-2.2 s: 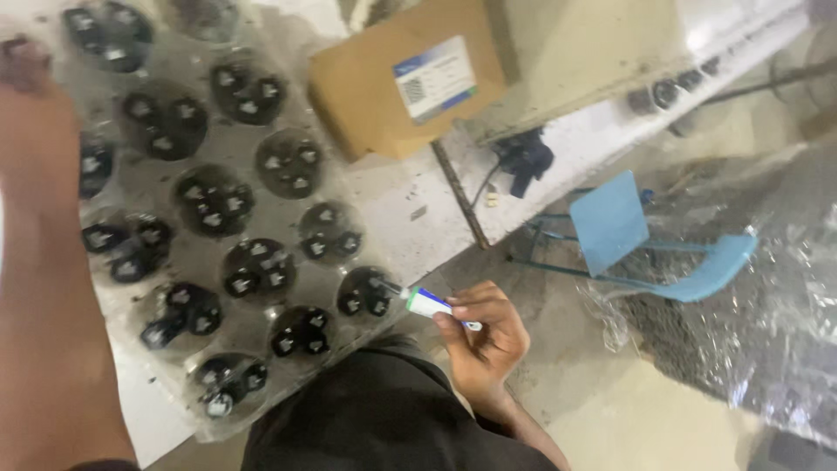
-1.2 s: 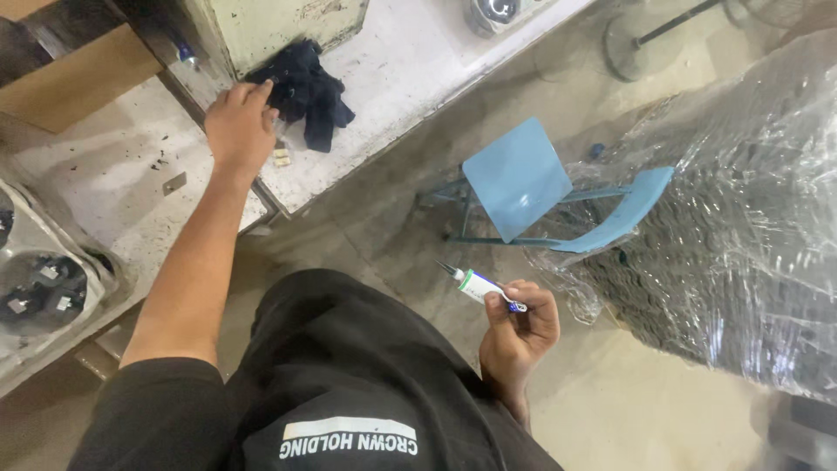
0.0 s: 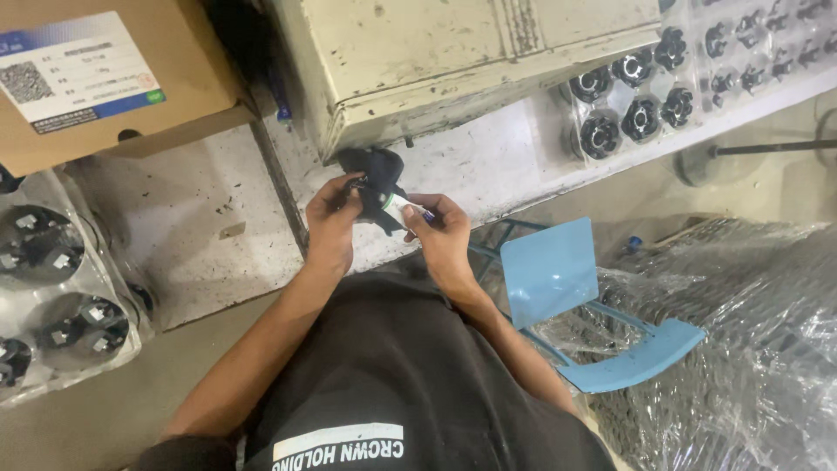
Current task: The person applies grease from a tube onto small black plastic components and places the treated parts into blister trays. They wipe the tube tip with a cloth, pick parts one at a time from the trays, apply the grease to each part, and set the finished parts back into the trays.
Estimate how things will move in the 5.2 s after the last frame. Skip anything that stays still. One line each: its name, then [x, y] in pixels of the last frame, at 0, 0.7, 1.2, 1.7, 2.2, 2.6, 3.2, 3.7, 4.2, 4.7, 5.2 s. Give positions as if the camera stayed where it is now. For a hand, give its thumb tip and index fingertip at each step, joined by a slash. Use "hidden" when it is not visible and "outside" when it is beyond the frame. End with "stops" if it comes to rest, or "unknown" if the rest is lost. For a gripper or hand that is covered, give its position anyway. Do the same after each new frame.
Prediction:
white and blue grease tube: [399, 208] [386, 243] [415, 256] [416, 266] [428, 269] [444, 267] [502, 247] [585, 188] [603, 147] [571, 132] [714, 84]
dark navy cloth: [374, 179] [355, 181] [388, 192] [395, 195] [401, 196] [400, 200] [398, 176] [461, 160] [449, 176] [393, 185] [382, 186]
left hand: [364, 188]/[366, 168] [349, 228]/[356, 214] [392, 231]/[392, 226] [406, 240]/[404, 233] [411, 245]/[408, 234] [394, 243]/[402, 212] [467, 220]/[464, 215] [601, 172]/[603, 167] [534, 164]/[534, 148] [471, 165]/[463, 142] [730, 95]/[708, 61]
right hand: [407, 208]/[409, 199] [395, 246]/[395, 246] [416, 275]/[409, 269] [431, 267]/[421, 277] [437, 284]/[419, 271] [462, 292]/[466, 290] [523, 260]/[518, 238] [597, 192]/[586, 189] [602, 152]/[625, 134] [585, 131]/[570, 128] [728, 79]/[710, 78]

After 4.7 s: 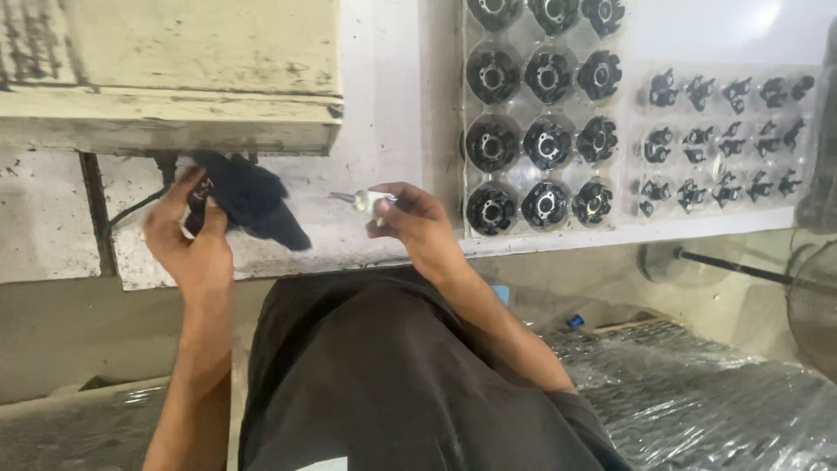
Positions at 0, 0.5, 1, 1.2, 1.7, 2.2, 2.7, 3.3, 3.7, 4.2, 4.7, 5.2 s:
white and blue grease tube: [371, 201] [573, 193] [581, 192] [575, 209] [565, 271] [555, 309] [542, 317] [538, 320] [538, 318] [544, 316] [541, 310] [566, 296]
black ring-shaped stator core: [492, 208] [492, 208] [492, 208] [492, 208] [492, 269] [518, 306] [514, 316] [507, 313] [499, 305] [497, 297] [494, 292] [489, 236]
left hand: [224, 207]/[209, 178] [540, 215]/[512, 166] [515, 213]/[509, 204] [517, 227]/[496, 216] [524, 294]/[509, 266] [539, 338]/[537, 309] [527, 347]/[530, 323] [513, 340]/[518, 319] [497, 325]/[501, 305] [484, 308]/[500, 287] [478, 298]/[499, 280] [483, 240]/[497, 227]
right hand: [385, 205]/[376, 197] [588, 193]/[572, 185] [594, 194]/[582, 182] [588, 214]/[577, 199] [569, 281]/[575, 263] [556, 312]/[569, 307] [546, 317]/[557, 318] [541, 318]/[551, 322] [538, 317]/[551, 319] [543, 317]/[559, 318] [540, 308]/[554, 313] [567, 302]/[576, 295]

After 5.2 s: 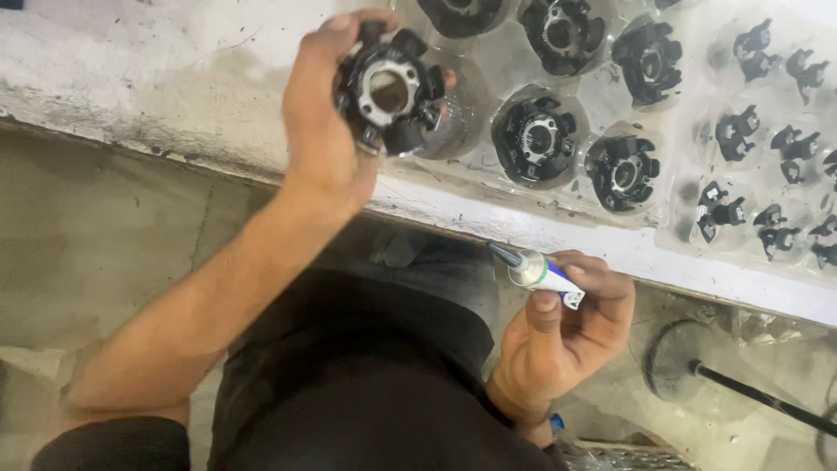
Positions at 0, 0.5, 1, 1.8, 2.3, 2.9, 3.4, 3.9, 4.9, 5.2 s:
white and blue grease tube: [541, 275] [578, 272] [579, 263] [502, 323] [485, 322] [484, 317] [505, 309] [502, 304] [593, 312] [615, 295]
black ring-shaped stator core: [388, 90] [435, 111] stops
black ring-shaped stator core: [460, 8] outside [453, 88] [435, 226] [432, 233] [417, 234] [406, 229] [411, 232] [463, 1] [463, 1]
left hand: [346, 33]/[398, 34] [483, 36]/[462, 1] [465, 117]/[458, 78] [394, 255]/[445, 201] [382, 248]/[440, 212] [368, 225]/[424, 195] [334, 203]/[395, 164] [343, 187]/[415, 174] unknown
right hand: [541, 288]/[567, 279] [598, 288]/[606, 258] [596, 281]/[602, 251] [493, 332]/[538, 353] [484, 321]/[514, 352] [497, 318]/[512, 346] [501, 319]/[542, 338] [491, 316]/[533, 333] [610, 334]/[634, 329] [632, 320]/[655, 304]

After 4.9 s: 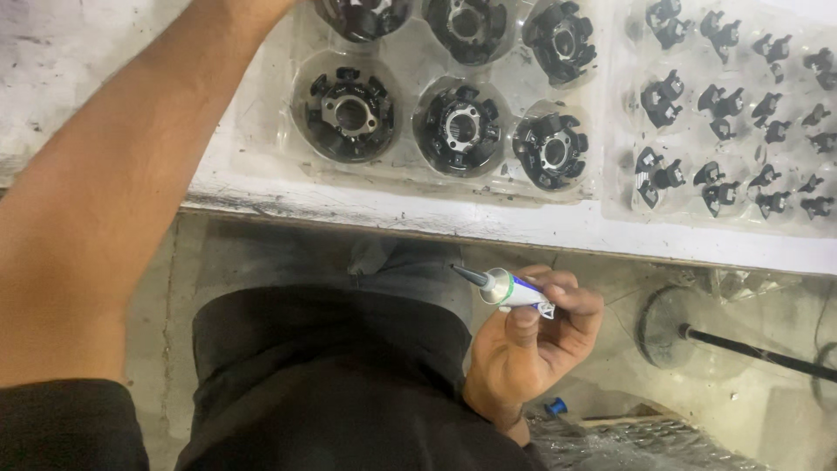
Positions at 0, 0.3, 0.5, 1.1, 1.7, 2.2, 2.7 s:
white and blue grease tube: [510, 289] [534, 270] [531, 270] [515, 277] [444, 326] [439, 315] [439, 311]
black ring-shaped stator core: [466, 21] [466, 21] [480, 23] [345, 170] [362, 250] [360, 242] [348, 239]
right hand: [525, 308]/[550, 299] [550, 292]/[574, 272] [548, 297]/[571, 268] [527, 300]/[539, 255] [447, 322]/[471, 338] [444, 308]/[460, 322] [440, 309]/[465, 317]

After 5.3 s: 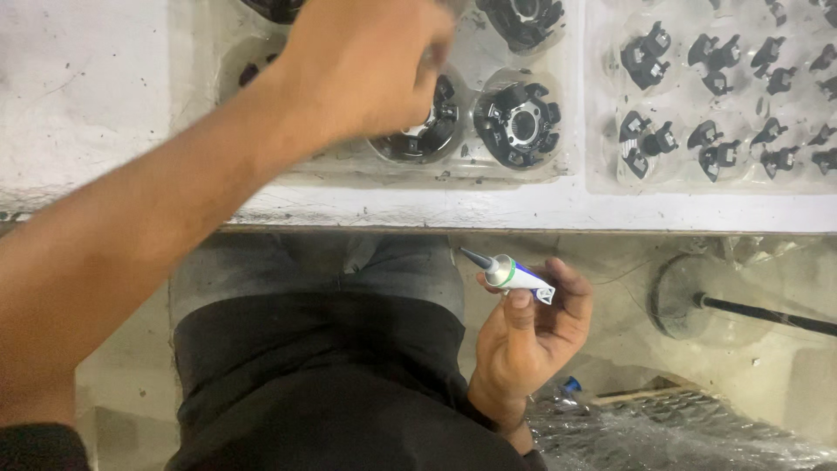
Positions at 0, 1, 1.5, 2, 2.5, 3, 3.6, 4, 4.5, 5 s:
white and blue grease tube: [513, 276] [468, 307] [413, 360] [396, 349] [391, 345] [400, 331] [399, 311] [421, 295] [532, 297] [565, 290]
black ring-shaped stator core: [418, 127] [293, 267] [290, 300] [301, 290] [286, 276] [298, 259] [306, 249] [294, 212] [412, 110] [412, 110]
left hand: [426, 75]/[423, 64] [143, 333]/[273, 180] [183, 388]/[264, 265] [186, 360]/[253, 265] [160, 335]/[235, 259] [164, 254]/[251, 194] [186, 230]/[268, 191] [174, 182]/[269, 154] [430, 66]/[434, 66] [544, 172]/[518, 129]
right hand: [522, 290]/[550, 267] [465, 324]/[499, 293] [409, 358]/[441, 366] [403, 341]/[422, 354] [397, 331]/[419, 353] [393, 338]/[441, 336] [393, 310]/[432, 320] [416, 302]/[451, 298] [548, 317]/[581, 294] [577, 310]/[608, 299]

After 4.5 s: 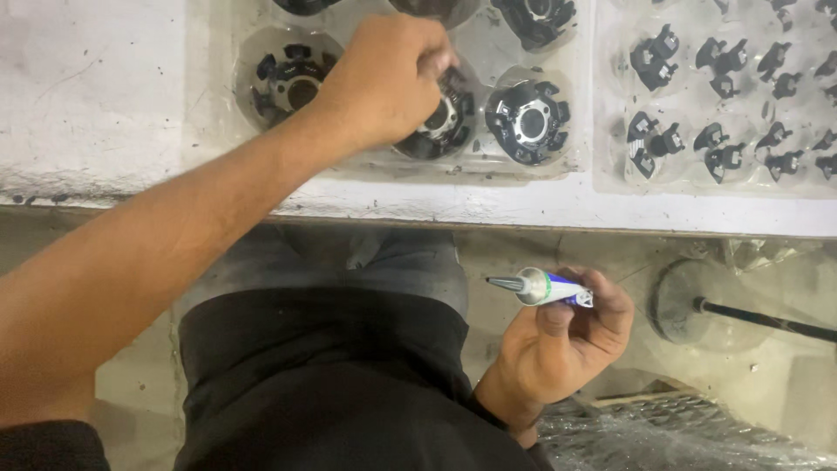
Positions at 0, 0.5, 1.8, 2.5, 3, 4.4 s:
white and blue grease tube: [544, 288] [575, 283] [453, 344] [424, 349] [426, 345] [442, 305]
black ring-shaped stator core: [530, 122] [530, 122] [348, 244] [337, 267] [333, 254] [351, 232]
left hand: [447, 59]/[450, 60] [555, 167]/[530, 125] [243, 333]/[311, 215] [214, 345]/[292, 250] [220, 316]/[290, 237] [245, 202]/[333, 173]
right hand: [560, 307]/[593, 286] [587, 303]/[617, 293] [456, 364]/[493, 354] [441, 342]/[460, 371] [446, 337]/[455, 364] [439, 309]/[482, 325]

